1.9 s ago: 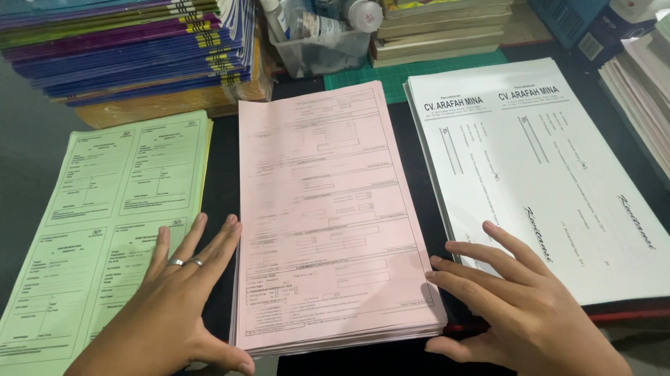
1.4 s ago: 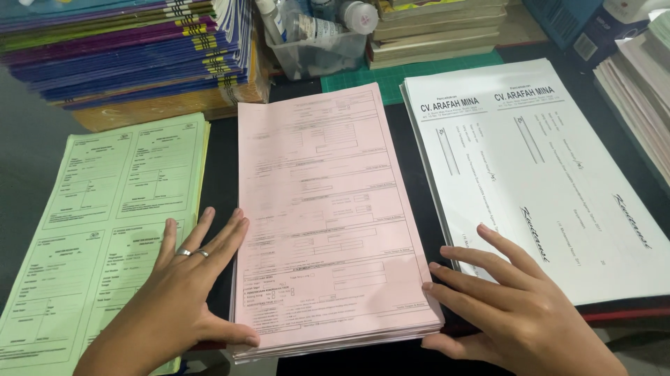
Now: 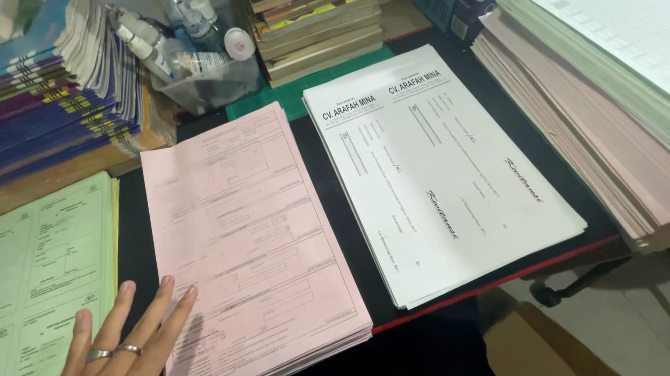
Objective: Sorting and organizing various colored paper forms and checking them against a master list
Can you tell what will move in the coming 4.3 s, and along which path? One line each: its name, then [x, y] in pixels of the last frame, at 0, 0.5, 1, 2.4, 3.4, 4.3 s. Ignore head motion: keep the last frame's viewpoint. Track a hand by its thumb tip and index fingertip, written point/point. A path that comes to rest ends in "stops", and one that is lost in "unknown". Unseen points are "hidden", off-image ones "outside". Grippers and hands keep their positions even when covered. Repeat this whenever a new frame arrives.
pale blue grid form: [618, 31] [559, 64] [494, 100] [256, 181] [202, 193] [438, 155]
green two-panel table form: hidden hidden hidden [362, 143] [343, 217] [282, 243]
left hand: [166, 341]/[193, 290] [264, 339]/[256, 229] [342, 234]/[367, 169] [186, 177]/[190, 162] [112, 153]/[119, 167] [302, 289]/[296, 201]

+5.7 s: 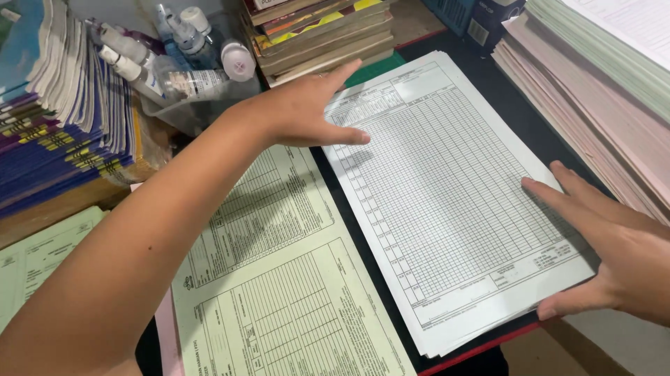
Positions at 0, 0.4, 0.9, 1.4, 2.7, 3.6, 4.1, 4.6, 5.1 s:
pale blue grid form: [450, 198] [452, 196] [453, 196] [223, 202] stops
green two-panel table form: [283, 266] [283, 266] [283, 266] [283, 266] [208, 299] outside outside outside outside
left hand: [361, 148]/[360, 60] [326, 173]/[357, 71] [330, 173]/[361, 70] [290, 222]/[303, 133] outside/[91, 309] outside outside outside outside
right hand: [534, 318]/[527, 177] [535, 314]/[524, 182] [534, 321]/[526, 186] [478, 356]/[474, 256] outside/[294, 366] [100, 293]/[77, 294] [83, 285]/[60, 271] [81, 285]/[54, 277] [105, 331]/[109, 326]

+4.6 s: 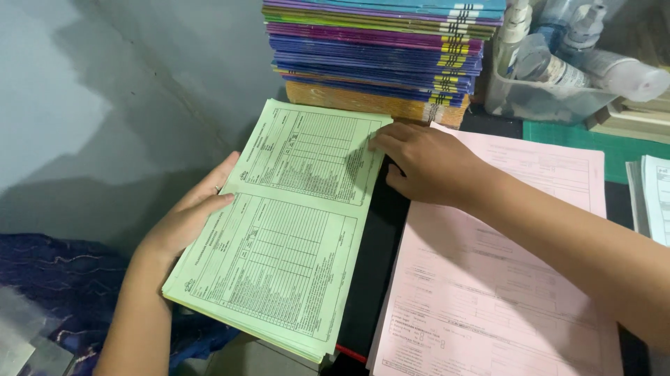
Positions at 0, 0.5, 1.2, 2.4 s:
green two-panel table form: [288, 214] [291, 215] [291, 213] [306, 212]
left hand: [235, 204]/[240, 157] [225, 187]/[238, 153] [212, 170]/[242, 152] [365, 367]/[394, 275]
right hand: [392, 170]/[379, 151] [397, 216]/[399, 214] [375, 279]/[392, 278] [468, 309]/[455, 277]

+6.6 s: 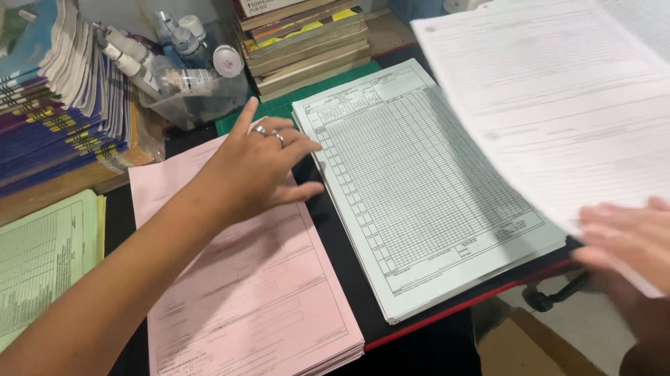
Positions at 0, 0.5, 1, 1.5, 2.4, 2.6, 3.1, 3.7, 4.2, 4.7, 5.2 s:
white two-panel table form: [571, 120] [395, 168] [402, 171] [404, 174] [411, 174] stops
left hand: [318, 192]/[315, 148] [303, 146]/[292, 104] [296, 145]/[293, 107] [304, 152]/[300, 121] [327, 194]/[305, 108] [326, 197]/[302, 105] [327, 196]/[296, 101] [329, 195]/[285, 104] [330, 194]/[288, 107] [330, 194]/[290, 108] [331, 195]/[292, 93]
right hand: [579, 256]/[574, 240] [377, 277]/[378, 269] [401, 252]/[403, 250] [370, 313]/[384, 275] [466, 271]/[482, 191] [469, 275]/[480, 192] [474, 262]/[487, 194] [474, 254]/[487, 194] [475, 253]/[491, 177] [479, 248]/[492, 178] [493, 224]/[492, 179]

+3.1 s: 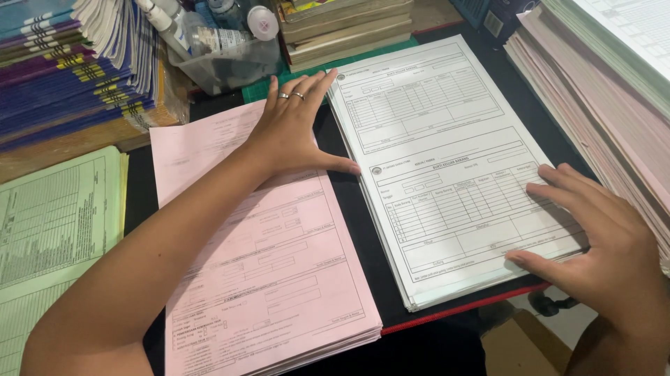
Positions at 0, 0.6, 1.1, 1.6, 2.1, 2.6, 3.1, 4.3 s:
pale blue grid form: [633, 29] [633, 29] [633, 29] [633, 29] [633, 29] [633, 29] [633, 29] [595, 144]
left hand: [357, 174]/[335, 70] [360, 173]/[323, 74] [361, 172]/[325, 77] [361, 173]/[327, 78] [362, 174]/[332, 61] [362, 174]/[331, 62] [403, 156]/[427, 47] [477, 97]/[492, 110]
right hand: [507, 258]/[532, 189] [508, 250]/[532, 189] [508, 249]/[537, 171] [514, 245]/[537, 173] [534, 221]/[538, 173] [546, 216]/[543, 173] [549, 215]/[546, 180] [552, 230]/[605, 187]

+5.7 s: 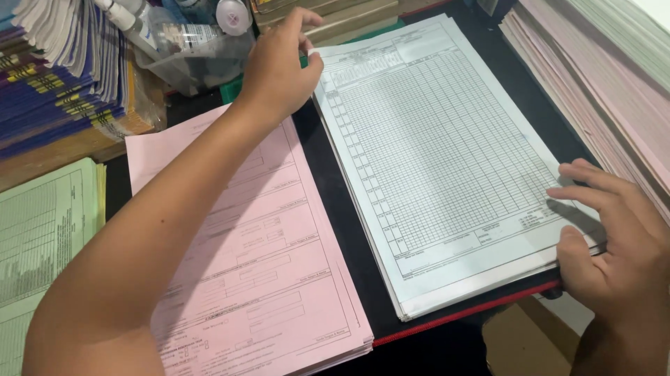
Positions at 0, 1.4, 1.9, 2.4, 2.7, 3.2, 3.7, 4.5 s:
pale blue grid form: [440, 157] [442, 160] [444, 173] stops
green four-panel form: [654, 10] [654, 10] [654, 10] outside outside [572, 155] [468, 173] [248, 262]
left hand: [310, 58]/[319, 25] [319, 121]/[347, 29] [588, 45]/[633, 37] [655, 35]/outside outside [383, 124]/[402, 143] [349, 146]/[357, 159] [119, 263]/[149, 245]
right hand: [577, 225]/[557, 191] [493, 267]/[539, 173] [519, 258]/[552, 178] [517, 249]/[557, 177] [513, 247]/[553, 182] [616, 212]/[604, 194] [549, 216]/[613, 155] outside/[394, 294]

